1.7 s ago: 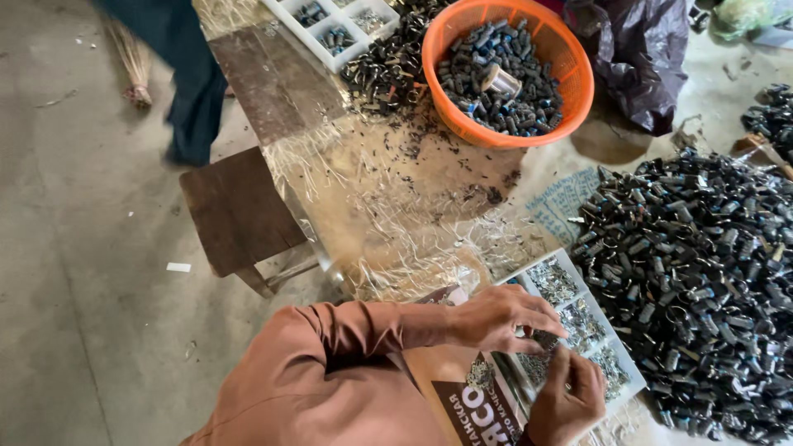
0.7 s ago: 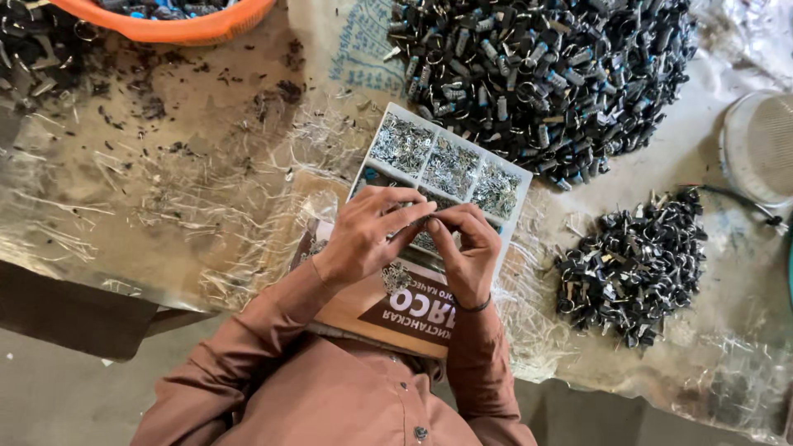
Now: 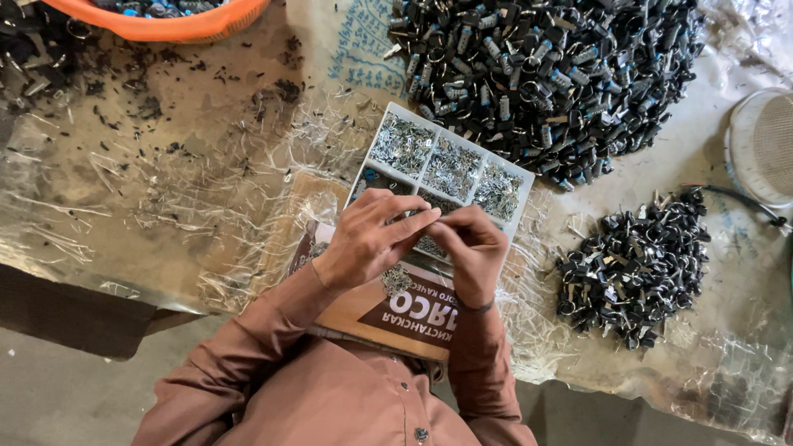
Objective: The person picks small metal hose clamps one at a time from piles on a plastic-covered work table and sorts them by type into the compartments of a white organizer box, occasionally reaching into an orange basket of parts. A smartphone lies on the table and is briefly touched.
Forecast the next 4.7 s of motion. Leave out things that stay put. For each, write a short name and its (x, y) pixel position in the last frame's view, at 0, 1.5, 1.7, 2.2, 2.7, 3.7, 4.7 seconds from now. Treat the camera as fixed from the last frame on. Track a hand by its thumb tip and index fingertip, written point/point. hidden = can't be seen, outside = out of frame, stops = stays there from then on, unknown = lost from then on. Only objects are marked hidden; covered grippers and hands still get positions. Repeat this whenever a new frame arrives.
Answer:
left hand: (411, 235)/(430, 211) outside outside outside outside outside outside
right hand: (430, 225)/(439, 224) outside outside outside outside outside outside

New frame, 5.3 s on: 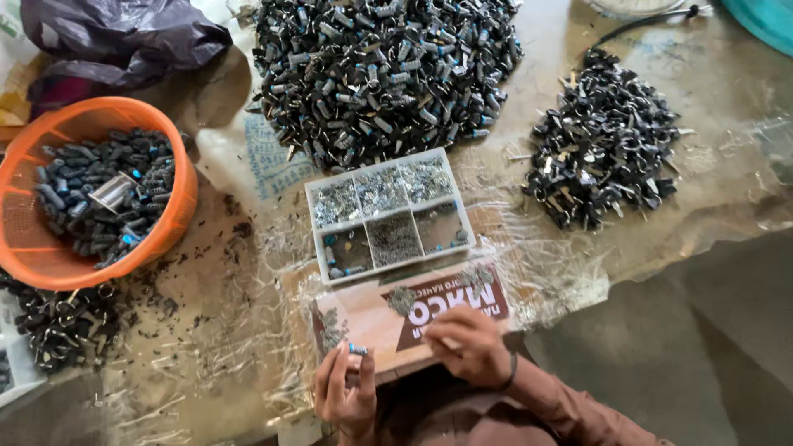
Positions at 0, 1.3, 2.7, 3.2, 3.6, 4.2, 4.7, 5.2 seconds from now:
grey lock cylinder with blue end: (357, 351) (378, 346) (357, 335) (369, 346) (390, 330) (364, 349) (374, 339) (380, 326)
pair of black-headed keys on a ring: hidden hidden hidden (502, 300) (475, 284) (456, 264) stops
left hand: (368, 347)/(360, 348) (388, 346)/(367, 341) (369, 336)/(345, 332) (380, 347)/(357, 342) (404, 333)/(381, 324) (382, 354)/(351, 343) (387, 342)/(361, 330) (395, 331)/(369, 315)
right hand: (425, 334)/(426, 327) outside (534, 173)/(539, 158) (486, 306)/(486, 283) (459, 287)/(464, 266) (412, 329)/(408, 305) (398, 323)/(407, 277) (405, 314)/(408, 276)

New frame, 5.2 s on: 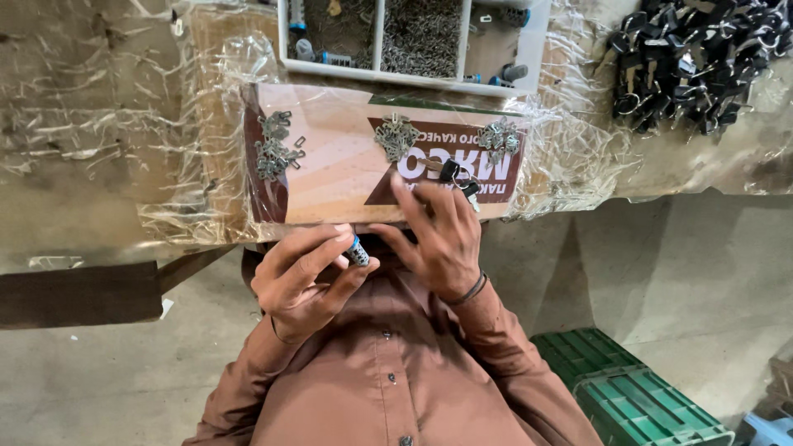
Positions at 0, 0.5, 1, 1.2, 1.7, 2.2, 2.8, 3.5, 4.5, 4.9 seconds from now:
grey lock cylinder with blue end: (356, 251) (394, 256) (392, 236) (397, 241) (401, 250) (389, 240) (372, 234) (298, 230) (274, 207) (303, 203)
left hand: (373, 260)/(347, 236) (398, 268)/(385, 235) (398, 247)/(397, 213) (399, 254)/(399, 222) (398, 267)/(401, 232) (394, 253)/(386, 222) (362, 243)/(366, 225) (297, 260)/(283, 218) (287, 223)/(265, 188) (312, 219)/(295, 180)
right hand: (379, 225)/(403, 179) (411, 264)/(424, 253) (410, 229)/(412, 226) (406, 244)/(407, 216) (423, 254)/(413, 227) (408, 249)/(413, 226) (381, 252)/(392, 231) (326, 247)/(334, 224) (421, 176)/(437, 146) (398, 191)/(432, 142)

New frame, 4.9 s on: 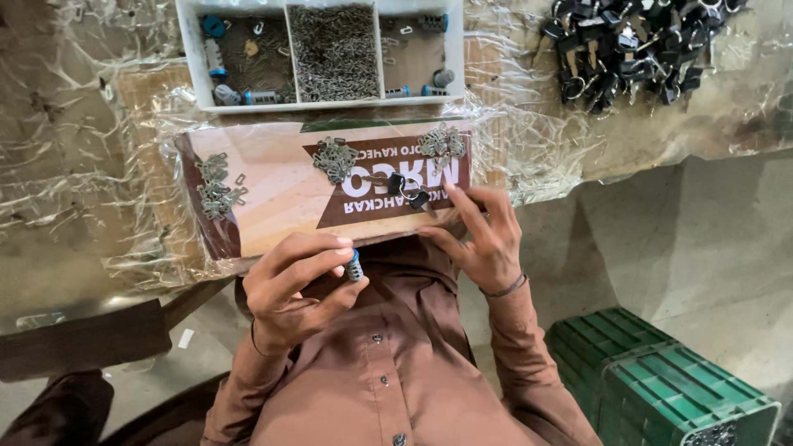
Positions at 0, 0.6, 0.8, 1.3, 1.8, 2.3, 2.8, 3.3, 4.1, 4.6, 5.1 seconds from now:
grey lock cylinder with blue end: (353, 265) (376, 260) (374, 259) (365, 251) (367, 255) (328, 253) (323, 250) (332, 253) (342, 253) (315, 245) (305, 240)
left hand: (360, 276)/(346, 250) (383, 278)/(370, 242) (377, 276)/(363, 240) (371, 266)/(356, 234) (369, 265)/(362, 234) (337, 267)/(318, 233) (333, 261)/(314, 228) (337, 268)/(325, 234) (347, 266)/(334, 232) (327, 261)/(300, 222) (316, 255)/(290, 219)
right hand: (425, 231)/(451, 186) (399, 284)/(409, 272) (401, 286)/(405, 269) (406, 250)/(409, 239) (385, 249)/(387, 241) (348, 221)/(359, 181) (353, 219)/(353, 207) (369, 241)/(369, 238) (354, 257)/(355, 239) (325, 202)/(333, 153) (326, 225)/(321, 187)

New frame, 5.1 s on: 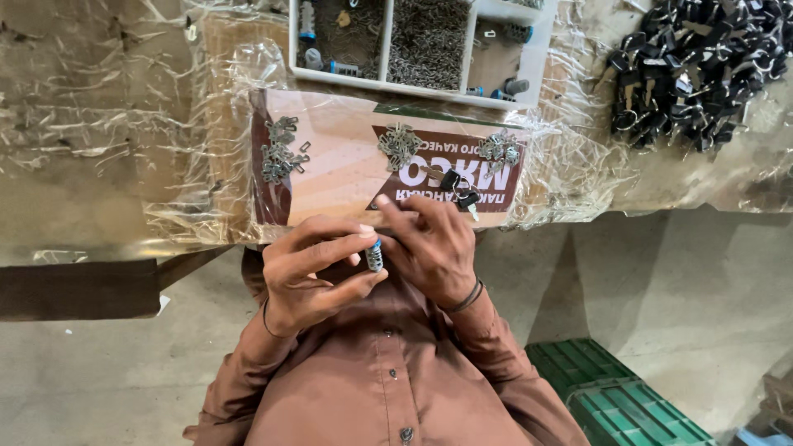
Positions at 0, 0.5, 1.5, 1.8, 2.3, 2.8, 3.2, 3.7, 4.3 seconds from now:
grey lock cylinder with blue end: (374, 255) (381, 258) (325, 263) (273, 253) (336, 270) (337, 281) (349, 283) (347, 275) (372, 279)
left hand: (379, 270)/(368, 235) (382, 274)/(374, 237) (336, 279)/(316, 240) (287, 270)/(258, 233) (338, 285)/(325, 251) (343, 296)/(330, 257) (350, 295)/(345, 261) (351, 296)/(343, 256) (373, 296)/(370, 257)
right hand: (380, 238)/(387, 203) (421, 255)/(423, 253) (334, 229)/(340, 194) (299, 208)/(298, 152) (375, 256)/(377, 250) (347, 289)/(354, 288) (363, 287)/(364, 273) (466, 216)/(477, 202) (446, 242)/(463, 217)

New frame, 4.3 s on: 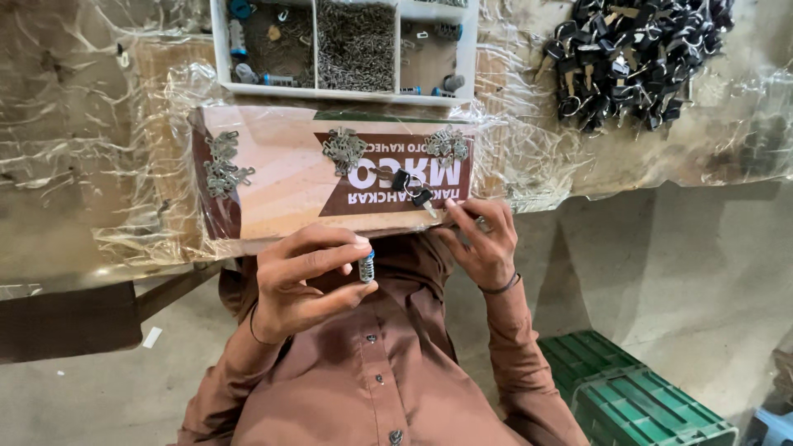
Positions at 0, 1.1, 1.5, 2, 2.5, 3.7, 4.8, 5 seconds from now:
grey lock cylinder with blue end: (365, 266) (374, 265) (366, 255) (308, 229) (310, 232) (312, 239) (328, 188) (324, 186)
pair of black-headed keys on a ring: (410, 190) (410, 190) (410, 190) (384, 185) (366, 227) (336, 236) (349, 204) (352, 202)
left hand: (369, 283)/(362, 244) (373, 278)/(370, 242) (360, 271)/(358, 240) (299, 240)/(300, 219) (316, 240)/(308, 219) (312, 248)/(297, 228) outside (67, 69)/outside
right hand: (436, 231)/(449, 204) (387, 274)/(392, 269) (375, 249)/(379, 230) (388, 190)/(402, 163) (367, 227)/(362, 215) (334, 239)/(336, 223) (345, 190)/(353, 182) (344, 191)/(350, 183)

